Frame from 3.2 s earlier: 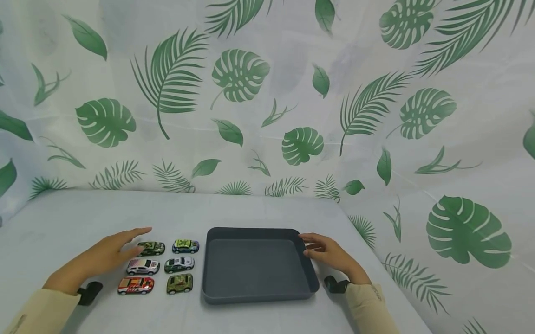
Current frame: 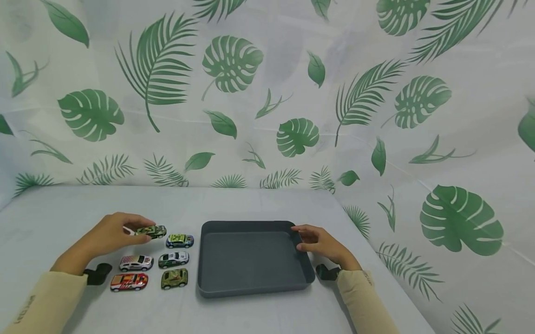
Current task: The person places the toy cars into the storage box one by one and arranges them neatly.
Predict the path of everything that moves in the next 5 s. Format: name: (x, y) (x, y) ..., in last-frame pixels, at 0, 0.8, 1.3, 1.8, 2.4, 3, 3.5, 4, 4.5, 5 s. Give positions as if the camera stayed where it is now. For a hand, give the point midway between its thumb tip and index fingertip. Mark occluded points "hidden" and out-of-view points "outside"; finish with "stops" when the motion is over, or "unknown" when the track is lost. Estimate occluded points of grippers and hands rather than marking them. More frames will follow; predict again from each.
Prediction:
green camouflage toy car: (151, 231) (167, 226) (180, 222) (193, 221) (211, 222) (222, 222) (230, 221) (237, 218) (248, 221) (255, 223)
left hand: (164, 232) (181, 228) (193, 223) (206, 222) (222, 222) (233, 221) (240, 219) (248, 217) (259, 219) (266, 221)

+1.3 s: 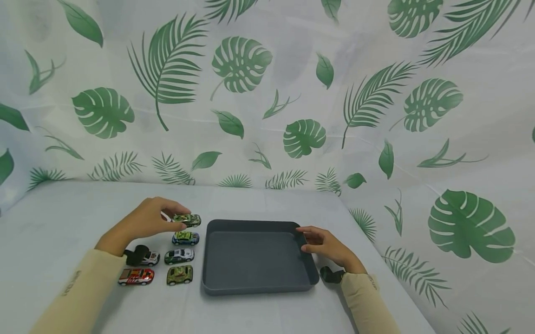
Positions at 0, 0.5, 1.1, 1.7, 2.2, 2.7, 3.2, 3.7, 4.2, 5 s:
green camouflage toy car: (187, 220) (199, 219) (217, 221) (228, 221) (236, 220) (243, 217) (254, 220) (261, 222) (267, 226) (275, 229)
left hand: (200, 221) (212, 221) (228, 221) (239, 220) (246, 219) (254, 217) (264, 219) (271, 221) (277, 225) (285, 229)

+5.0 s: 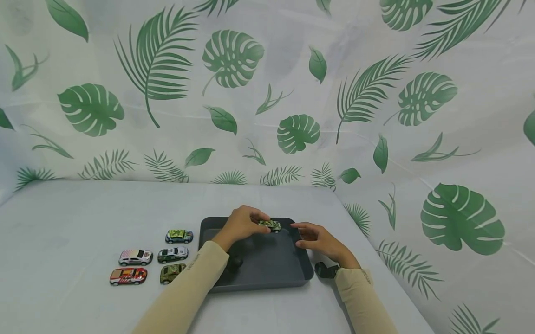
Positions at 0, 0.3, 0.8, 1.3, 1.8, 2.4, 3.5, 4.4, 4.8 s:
green camouflage toy car: (269, 225) (273, 227) (275, 231) (277, 234) stops
left hand: (279, 225) (283, 226) (284, 230) (286, 233) (285, 234) (279, 230) (275, 232) (261, 239) (251, 239)

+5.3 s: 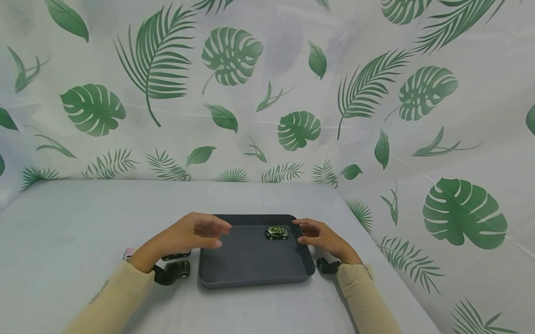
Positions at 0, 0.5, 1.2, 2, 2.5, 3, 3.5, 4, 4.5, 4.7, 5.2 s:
white and pink toy car: (130, 253) (130, 253) (130, 253) (130, 253) (130, 253) (130, 253) (139, 254) (140, 254) (140, 250) (139, 247) (144, 232)
left hand: (235, 236) (220, 235) (196, 230) (169, 231) (154, 236) (148, 245) (147, 249) (148, 252) (148, 249) (148, 245) (153, 231)

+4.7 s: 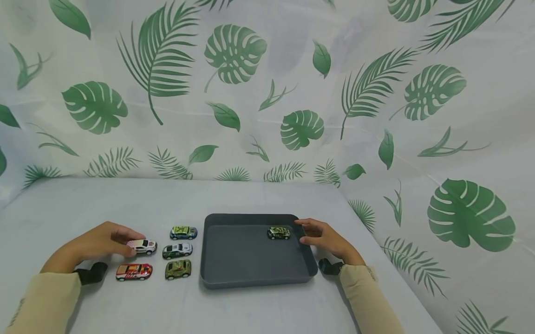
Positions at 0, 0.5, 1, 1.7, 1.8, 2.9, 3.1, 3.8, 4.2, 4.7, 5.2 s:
white and pink toy car: (141, 247) (146, 231) (152, 228) (166, 229) (168, 229) (188, 234) (192, 234) (210, 233) (222, 229) (236, 227) (246, 225)
left hand: (150, 244) (155, 230) (162, 228) (178, 229) (180, 229) (199, 234) (203, 234) (221, 234) (232, 230) (245, 226) (256, 224)

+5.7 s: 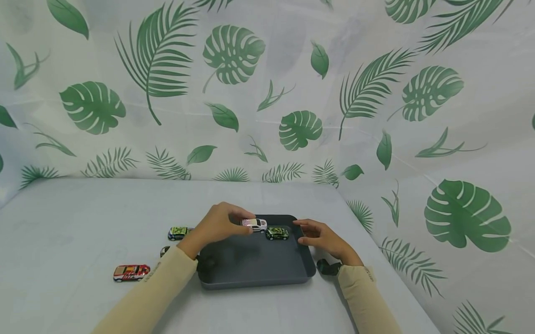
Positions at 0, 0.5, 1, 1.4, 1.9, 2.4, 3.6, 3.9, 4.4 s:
white and pink toy car: (254, 225) (262, 228) (270, 231) (275, 234) (279, 238) (279, 244) stops
left hand: (263, 224) (271, 227) (278, 230) (283, 233) (287, 237) (288, 242) (288, 241) (286, 232) (275, 227)

